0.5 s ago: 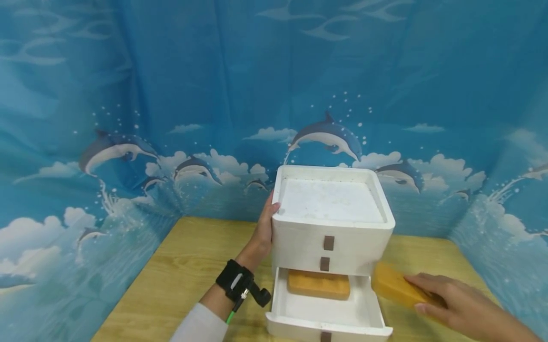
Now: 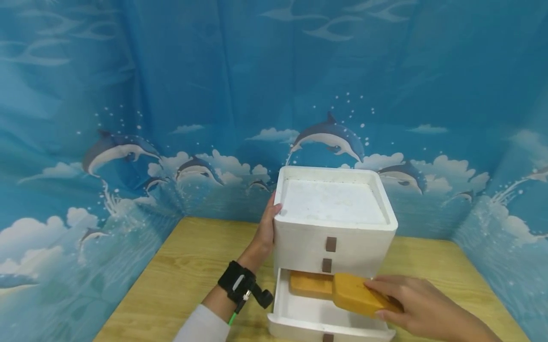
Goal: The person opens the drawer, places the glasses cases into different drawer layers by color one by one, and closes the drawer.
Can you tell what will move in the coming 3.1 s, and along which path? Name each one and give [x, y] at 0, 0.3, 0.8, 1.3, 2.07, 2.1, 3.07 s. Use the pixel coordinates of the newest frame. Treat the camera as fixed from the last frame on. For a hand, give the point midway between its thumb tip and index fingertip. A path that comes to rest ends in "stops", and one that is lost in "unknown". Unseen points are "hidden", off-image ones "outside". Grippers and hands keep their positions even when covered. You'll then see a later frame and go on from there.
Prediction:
yellow glasses case: [366, 297] [346, 295] [336, 301] [334, 310] [328, 308] stops
right hand: [367, 300] [346, 302] [331, 305] [328, 312] [326, 311] [326, 311] [320, 308]

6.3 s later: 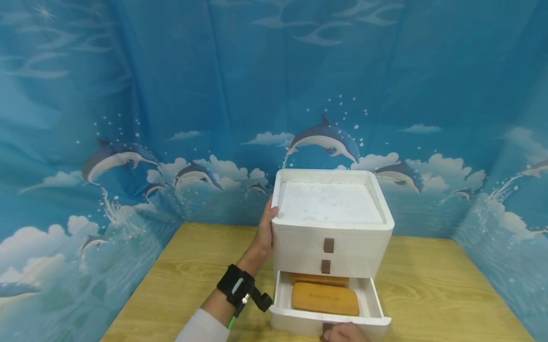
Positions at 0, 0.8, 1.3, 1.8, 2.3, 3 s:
yellow glasses case: [325, 299] [325, 283] hidden hidden hidden hidden

